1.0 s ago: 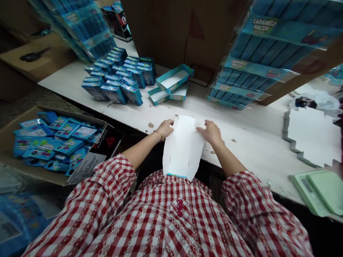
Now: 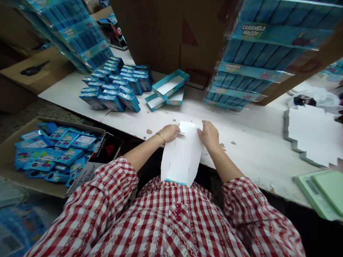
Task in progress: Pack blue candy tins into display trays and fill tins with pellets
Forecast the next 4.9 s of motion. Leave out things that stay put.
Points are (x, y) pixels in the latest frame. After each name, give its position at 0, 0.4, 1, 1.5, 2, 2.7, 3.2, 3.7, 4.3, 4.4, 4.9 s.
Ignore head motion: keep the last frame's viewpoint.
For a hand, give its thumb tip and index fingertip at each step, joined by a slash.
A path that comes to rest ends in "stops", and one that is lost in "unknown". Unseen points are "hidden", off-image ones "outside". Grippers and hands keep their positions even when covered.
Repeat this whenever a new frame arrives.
blue and white cardboard display tray: (182, 153) (182, 156) (182, 156) (182, 158) (182, 159) (190, 131) (190, 130) (190, 140) (186, 134) (186, 134) (180, 133)
left hand: (176, 135)/(181, 135) (183, 135)/(183, 137) (183, 135)/(179, 128) (183, 126)/(181, 133) (180, 136)/(179, 129) (182, 140)/(183, 130) (183, 139)/(178, 138) (176, 144)/(188, 136) (181, 141)/(179, 136) (176, 142)/(173, 141) (179, 142)/(173, 143)
right hand: (198, 130)/(198, 125) (192, 135)/(187, 133) (191, 136)/(195, 122) (190, 127)/(190, 134) (183, 134)/(182, 132) (209, 136)/(209, 136) (189, 144)/(192, 142) (202, 131)/(196, 134) (191, 145)/(192, 141) (190, 146)/(193, 144) (188, 140)/(191, 140)

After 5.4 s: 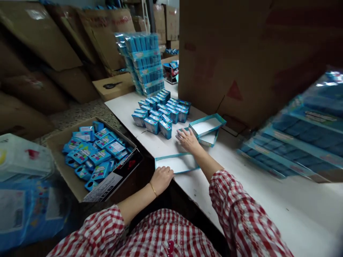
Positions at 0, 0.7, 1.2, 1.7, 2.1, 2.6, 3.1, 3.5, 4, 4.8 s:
blue and white cardboard display tray: (177, 164) (169, 149) (169, 149) (169, 162) (173, 162) (175, 165) (175, 165) (175, 165) (177, 158) (179, 161)
bunch of blue candy tins: (165, 127) (170, 127) (188, 146) (180, 143) (174, 140) (168, 138) stops
bunch of blue candy tins: (152, 124) (152, 124) (155, 121) (152, 124) (152, 124) (152, 125) (154, 129) (151, 139) (172, 154) (175, 158)
left hand: (173, 176)/(170, 176) (149, 136)/(141, 125) (158, 129)/(160, 118) (166, 156)/(170, 150) (167, 157)/(168, 149) (150, 139)/(147, 132) (159, 140)/(149, 120) (155, 153)/(137, 130) (162, 167)/(167, 153) (167, 167)/(167, 153)
right hand: (182, 143)/(177, 138) (171, 131)/(171, 117) (187, 147)/(197, 136) unknown

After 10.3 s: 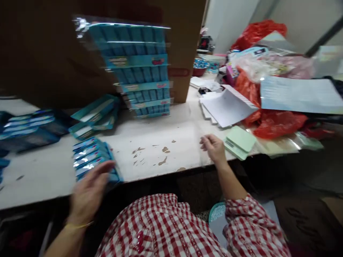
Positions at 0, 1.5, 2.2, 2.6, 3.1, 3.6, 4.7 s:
clear plastic bag: (196, 139) (71, 183) (45, 135) (51, 116) (81, 138) (92, 149) (87, 145)
left hand: (122, 173)/(126, 161) (52, 181)/(63, 173) outside (40, 142)/(44, 140) (81, 154)/(85, 153) (86, 164)/(89, 167) (79, 158)/(82, 159)
right hand: (205, 137)/(203, 141) (69, 190)/(91, 177) (80, 118)/(86, 117) unknown

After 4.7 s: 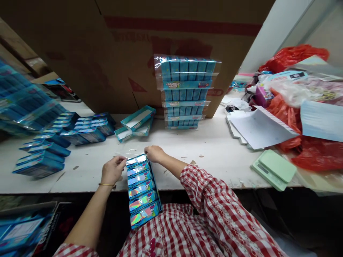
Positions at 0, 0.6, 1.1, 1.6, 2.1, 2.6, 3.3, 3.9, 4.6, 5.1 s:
clear plastic bag: (133, 149) (132, 148) (133, 146) (133, 150) (136, 150) (135, 149) (139, 150) (141, 153) (141, 162) (137, 164)
left hand: (127, 160)/(127, 161) (125, 158)/(125, 161) (125, 159)/(127, 163) (126, 174)/(127, 175) (131, 176)/(132, 179) (132, 175)/(135, 172) (131, 175)/(128, 174) (129, 180)/(130, 182) (129, 193)/(130, 193) (127, 196)/(128, 194)
right hand: (149, 154)/(145, 154) (149, 151)/(146, 153) (151, 151)/(151, 156) (152, 166)/(150, 165) (153, 170)/(156, 172) (145, 133)/(145, 123) (156, 170)/(154, 162) (154, 173)/(156, 175) (159, 185)/(161, 186) (154, 187)/(154, 187)

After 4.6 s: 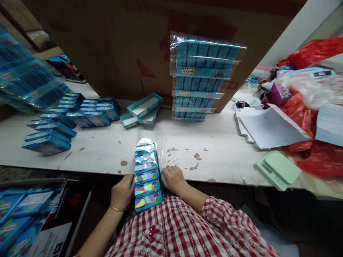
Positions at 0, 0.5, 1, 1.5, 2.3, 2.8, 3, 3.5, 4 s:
blue and white cardboard display tray: (148, 178) (148, 178) (148, 178) (148, 178) (147, 174) (130, 165) (132, 162) (128, 164) (140, 156)
bunch of blue candy tins: (145, 158) (145, 158) (145, 158) (145, 158) (145, 156) (138, 150) (139, 148) (137, 150) (151, 144)
bunch of blue candy tins: (147, 189) (147, 189) (147, 189) (147, 189) (147, 184) (117, 170) (120, 168) (116, 167) (127, 156)
clear plastic bag: (146, 150) (143, 152) (144, 155) (146, 157) (149, 170) (131, 160) (133, 158) (129, 161) (140, 152)
left hand: (134, 178)/(135, 178) (132, 181)/(134, 179) (133, 175)/(132, 176) (133, 176)/(133, 182) (129, 199)/(131, 206) (103, 175)/(102, 179) (109, 176)/(118, 180) (87, 178)/(101, 178) (112, 155)/(112, 159)
right hand: (163, 173)/(164, 175) (159, 176)/(159, 176) (159, 168)/(160, 172) (160, 171)/(162, 172) (161, 195)/(166, 198) (139, 162)/(139, 158) (152, 138)/(154, 134) (149, 140)/(153, 141) (163, 132)/(165, 134)

